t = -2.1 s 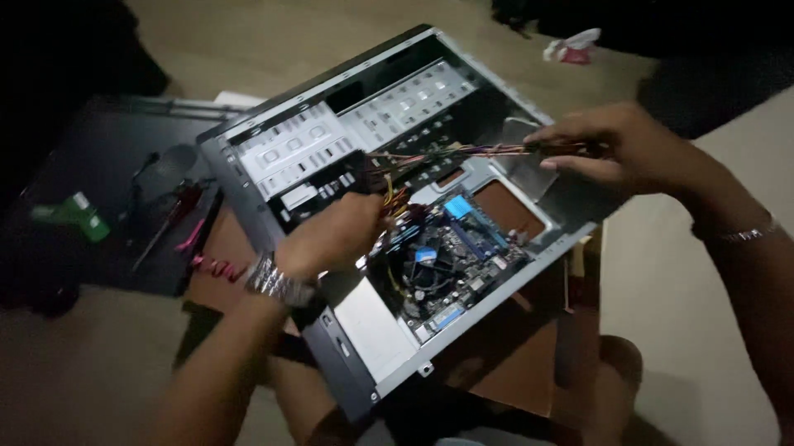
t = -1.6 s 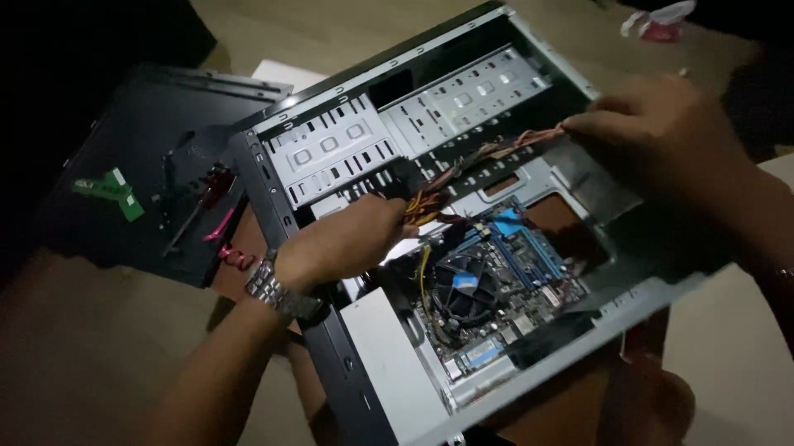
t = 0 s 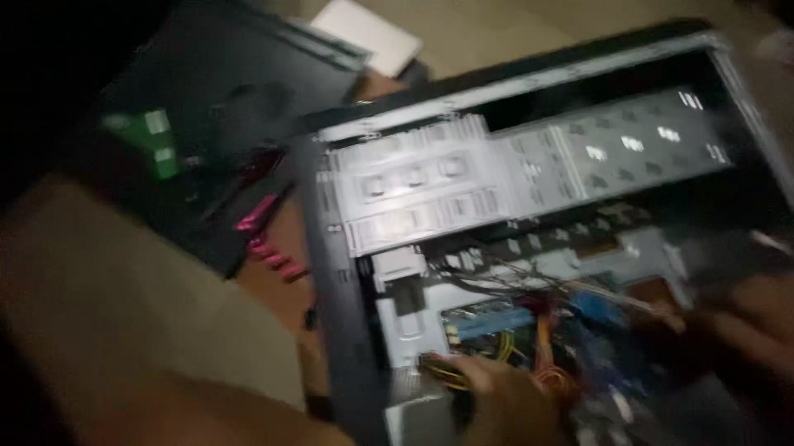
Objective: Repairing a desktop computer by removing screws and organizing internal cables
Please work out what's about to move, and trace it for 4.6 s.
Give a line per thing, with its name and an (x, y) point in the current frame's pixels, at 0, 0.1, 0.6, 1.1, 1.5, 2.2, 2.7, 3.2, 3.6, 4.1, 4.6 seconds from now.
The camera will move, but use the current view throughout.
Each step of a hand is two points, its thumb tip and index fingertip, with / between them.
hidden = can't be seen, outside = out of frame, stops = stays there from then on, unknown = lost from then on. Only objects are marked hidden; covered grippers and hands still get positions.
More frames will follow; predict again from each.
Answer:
yellow, red and black power cable bundle: hidden (546, 358) (479, 322) (503, 336) (503, 332) (506, 322) (515, 324) (513, 311) (510, 321) (508, 373) (527, 374)
thin multicolored connector wires: (608, 295) (635, 283) (594, 301) (574, 324) (638, 320) stops
right hand: (442, 388)/(440, 361) (476, 364)/(476, 355) (711, 349)/(726, 340) (692, 421)/(639, 350) (531, 435)/(513, 413) outside outside outside outside (600, 440)/(586, 407) (650, 264)/(645, 252)

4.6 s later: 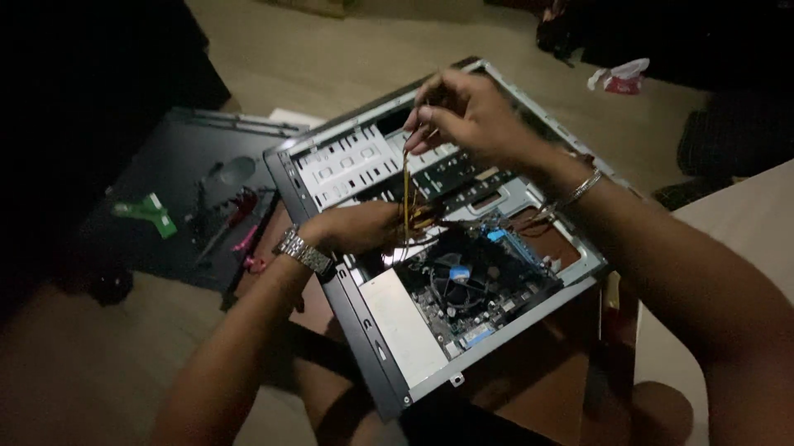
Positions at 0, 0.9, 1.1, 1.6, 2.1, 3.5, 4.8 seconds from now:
yellow, red and black power cable bundle: (417, 217) (414, 210) (411, 202) (407, 216) (409, 218) stops
left hand: (410, 231)/(398, 245) (406, 223)/(402, 234) (406, 225)/(401, 238) (403, 231)/(391, 245) (408, 240)/(382, 242) (404, 238)/(394, 250) (391, 238)/(395, 226)
right hand: (425, 114)/(420, 109) (424, 263)/(423, 262) (433, 228)/(441, 237) (407, 195)/(397, 188) (400, 198)/(393, 198) (426, 234)/(431, 238) (406, 219)/(414, 223)

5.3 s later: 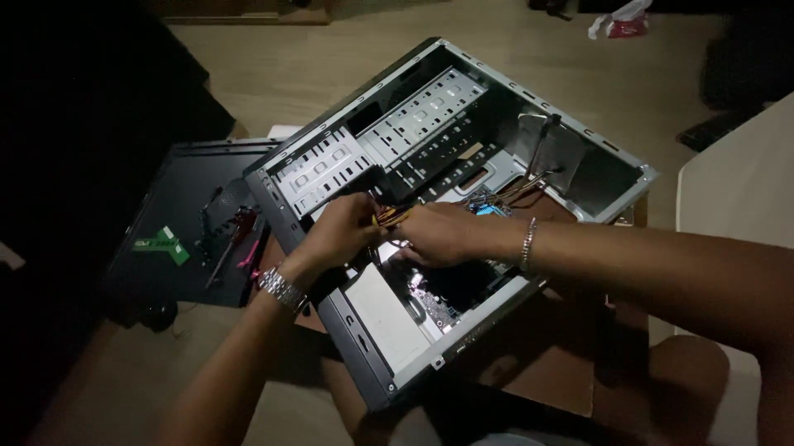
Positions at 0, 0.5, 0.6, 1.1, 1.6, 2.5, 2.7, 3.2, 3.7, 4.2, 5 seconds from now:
left hand: (382, 236)/(379, 221) (377, 247)/(383, 215) (378, 248)/(384, 213) (376, 242)/(384, 209) (383, 235)/(391, 220) (370, 232)/(379, 229) (368, 232)/(377, 229) (367, 230)/(372, 224) (368, 229)/(372, 225) (372, 236)/(375, 227) (368, 242)/(383, 231)
right hand: (401, 260)/(414, 249) (409, 246)/(405, 246) (405, 250)/(401, 247) (407, 251)/(400, 241) (399, 263)/(392, 260) (385, 253)/(394, 253) (387, 252)/(395, 248) (389, 249)/(394, 248) (390, 250)/(391, 250) (382, 250)/(401, 258) (392, 255)/(402, 249)

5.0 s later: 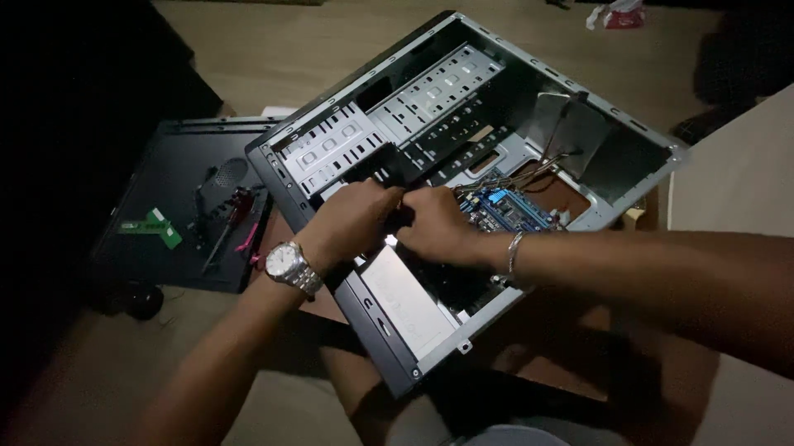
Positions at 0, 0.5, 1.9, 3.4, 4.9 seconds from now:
thin multicolored connector wires: (524, 173) (524, 173) hidden (506, 176) (527, 143)
left hand: (378, 221)/(394, 210) (384, 217)/(402, 211) (396, 229)/(387, 218) (382, 244)/(372, 266) (495, 128)/(492, 146)
right hand: (402, 235)/(412, 230) (396, 239)/(400, 218) (417, 211)/(405, 204) (499, 134)/(497, 130) (570, 192)/(549, 175)

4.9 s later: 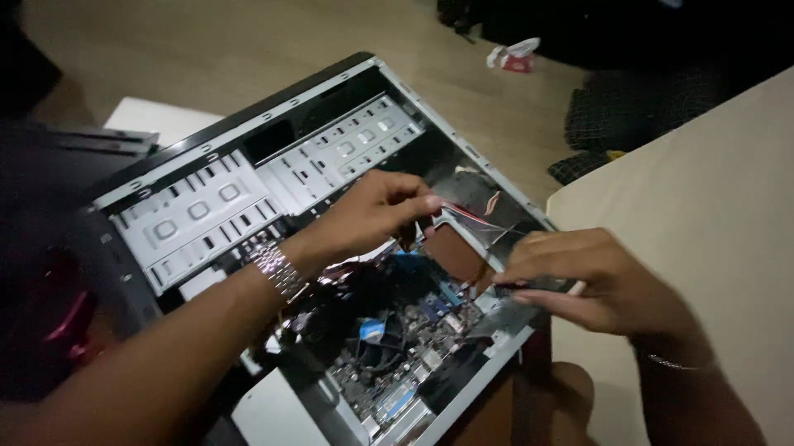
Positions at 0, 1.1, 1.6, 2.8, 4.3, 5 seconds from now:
thin multicolored connector wires: (469, 217) (468, 214) (474, 233) (471, 248) (464, 249) (464, 247)
left hand: (436, 204)/(432, 222) (428, 209)/(430, 223) (445, 233)/(440, 243) (440, 256)/(436, 264) (444, 261)/(436, 264) (434, 256)/(425, 270)
right hand: (520, 309)/(499, 289) (540, 269)/(542, 256) (527, 303)/(513, 299) (509, 304)/(524, 310) (490, 304)/(506, 314) (498, 310)/(513, 317)

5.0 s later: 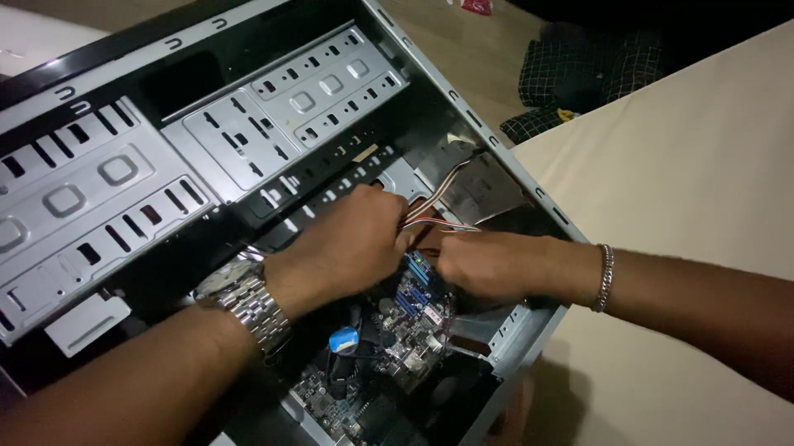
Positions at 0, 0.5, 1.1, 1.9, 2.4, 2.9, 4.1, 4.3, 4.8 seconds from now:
thin multicolored connector wires: (431, 219) (431, 218) (426, 219) (447, 199) (439, 221) (428, 223) (421, 232) stops
left hand: (404, 233)/(391, 249) (405, 234)/(392, 248) (403, 237)/(393, 244) (411, 232)/(398, 218) (412, 253)/(401, 238) (389, 260)/(379, 256) (383, 271)/(390, 216) (375, 272)/(387, 217) (370, 262)/(381, 214)
right hand: (460, 283)/(477, 290) (463, 277)/(469, 286) (455, 285)/(468, 295) (511, 254)/(500, 264) (486, 267)/(488, 275) (474, 271)/(479, 285) (455, 300)/(454, 284) (455, 299)/(455, 281) (445, 306)/(445, 279)

